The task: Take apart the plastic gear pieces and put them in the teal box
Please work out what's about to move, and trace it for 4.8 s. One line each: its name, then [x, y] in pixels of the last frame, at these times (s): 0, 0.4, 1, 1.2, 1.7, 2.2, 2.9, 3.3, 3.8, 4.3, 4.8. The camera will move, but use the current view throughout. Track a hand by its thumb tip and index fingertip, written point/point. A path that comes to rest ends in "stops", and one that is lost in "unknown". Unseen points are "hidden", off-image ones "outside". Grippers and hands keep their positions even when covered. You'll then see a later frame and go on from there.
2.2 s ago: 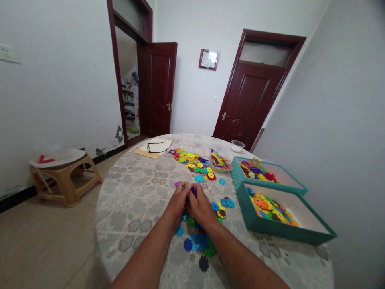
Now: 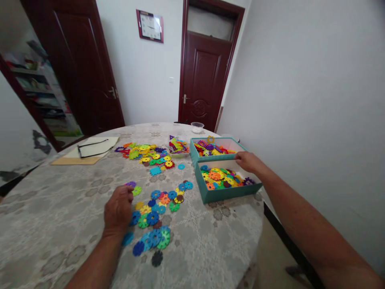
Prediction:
bunch of purple plastic pieces: [248, 182] [245, 166] [241, 143] [231, 150] hidden hidden hidden hidden hidden hidden hidden
pile of mostly blue plastic gears: [154, 217] [154, 217] [154, 217] [154, 217] [160, 216] [161, 202] [152, 203] [151, 201] [146, 202] [148, 201] [148, 204]
right hand: [238, 160]/[234, 159] [242, 182]/[240, 177] [241, 148]/[239, 145] [212, 179]/[207, 169] [177, 204]/[181, 188] [171, 192]/[163, 186] [160, 200]/[151, 194] [171, 206]/[168, 202] [164, 206]/[161, 204] [153, 209]/[150, 189] [161, 193]/[157, 194]

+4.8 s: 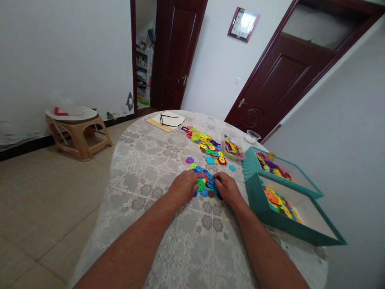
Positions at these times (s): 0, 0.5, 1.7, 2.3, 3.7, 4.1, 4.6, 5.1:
pile of mostly blue plastic gears: [205, 183] [205, 182] [203, 182] [207, 183] [199, 178] [201, 180] [213, 186] [213, 186]
bunch of green and blue gears: hidden hidden hidden hidden [202, 186] [207, 184] [227, 171] [280, 186]
left hand: [196, 185]/[201, 179] [194, 182]/[196, 176] [194, 185]/[195, 178] stops
right hand: [217, 180]/[212, 179] [264, 171]/[257, 168] [213, 181]/[210, 178] [221, 176]/[217, 175] [198, 190]/[198, 177] [206, 185]/[203, 185] [227, 172]/[223, 165] [278, 185]/[278, 180]

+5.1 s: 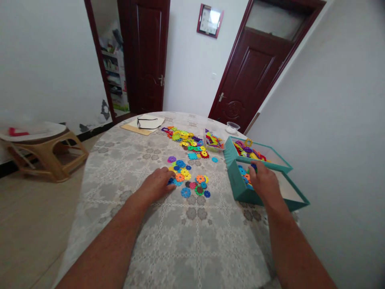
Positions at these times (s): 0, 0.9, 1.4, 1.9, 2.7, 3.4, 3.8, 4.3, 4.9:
pile of mostly blue plastic gears: [189, 181] [189, 181] [189, 181] [189, 181] [195, 184] [188, 187] [191, 186] [192, 186] [197, 187]
small bunch of gears with orange top: [200, 179] [201, 180] [203, 179] [255, 163] hidden hidden hidden hidden hidden
left hand: [173, 186]/[175, 178] [177, 191]/[181, 181] [174, 195]/[178, 184] [175, 193]/[179, 191] [185, 197]/[189, 188] [188, 197]/[189, 186] [184, 194]/[187, 184] [180, 193]/[176, 182] [182, 195]/[183, 187]
right hand: [251, 167]/[251, 163] [200, 188]/[198, 180] [204, 182]/[206, 186] [254, 163]/[255, 161] [203, 191]/[200, 184] [196, 183]/[193, 185] [200, 182]/[198, 183] [199, 186]/[199, 187] [200, 186]/[199, 186]

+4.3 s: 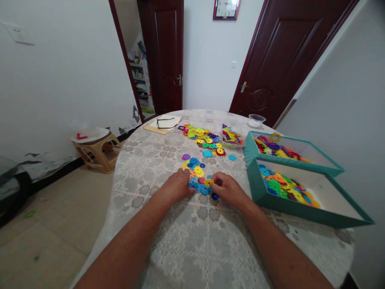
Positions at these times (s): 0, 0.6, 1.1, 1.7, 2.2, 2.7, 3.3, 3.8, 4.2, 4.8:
pile of mostly blue plastic gears: [201, 185] [204, 186] [207, 190] [203, 189] [202, 190] [202, 191] [202, 191] [202, 187] [204, 183] hidden
left hand: [193, 191]/[189, 179] [194, 192]/[196, 184] [195, 190]/[201, 185] [193, 192]/[196, 188] [195, 193]/[198, 189] [195, 194]/[199, 189] [195, 193]/[198, 188] [196, 193]/[201, 185] [203, 183]/[203, 168] [184, 197]/[188, 190]
right hand: [211, 185]/[211, 186] [213, 185]/[212, 185] [215, 183]/[212, 179] [207, 196]/[204, 186] [205, 195]/[203, 190] [204, 195]/[200, 191] [205, 191]/[200, 184] [206, 188]/[199, 181] [206, 185]/[202, 180] [286, 167]/[286, 163]

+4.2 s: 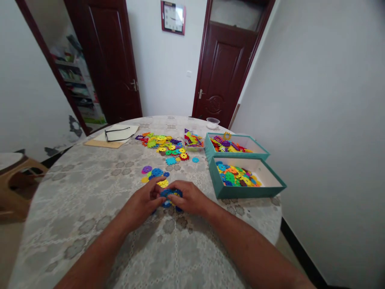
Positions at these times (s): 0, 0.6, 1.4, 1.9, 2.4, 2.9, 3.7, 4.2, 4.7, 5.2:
small stack of dark blue gears: hidden [180, 209] [179, 209] [179, 208] [182, 194] [179, 187] [172, 194] [202, 167] hidden hidden
left hand: [166, 197]/[167, 180] [147, 219]/[152, 209] [157, 212]/[164, 207] [166, 210]/[170, 201] [165, 210]/[168, 199] unknown
right hand: [170, 197]/[165, 193] [236, 161]/[236, 158] [182, 210]/[180, 209] [183, 212]/[180, 208] [182, 198]/[179, 195] [179, 192]/[175, 183] [172, 199]/[168, 195] [201, 171]/[202, 168] [208, 169]/[207, 164] [173, 198]/[172, 197]

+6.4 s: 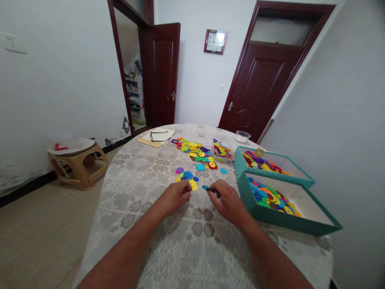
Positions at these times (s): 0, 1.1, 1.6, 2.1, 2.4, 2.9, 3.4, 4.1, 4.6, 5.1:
bunch of yellow and orange gears: [191, 184] [181, 187] [194, 207] [204, 206] [204, 205] [203, 204] [203, 204] [204, 203] [200, 199] [221, 203]
purple plastic gear: [180, 170] hidden [190, 194] [200, 188] stops
left hand: [188, 195]/[190, 194] [180, 201]/[178, 188] [189, 205]/[193, 195] [198, 217]/[195, 195] [196, 213]/[198, 198] [192, 203]/[191, 199] [192, 203]/[191, 198] [196, 205]/[195, 207] [198, 202]/[197, 201] [193, 202]/[191, 198]
right hand: [212, 191]/[211, 194] [177, 181]/[176, 173] [194, 196]/[189, 189] [214, 197]/[210, 189] [213, 194]/[212, 192] [218, 201]/[217, 200] [219, 204]/[219, 204] [211, 207]/[213, 206] [202, 203]/[201, 204] [220, 205]/[223, 208]

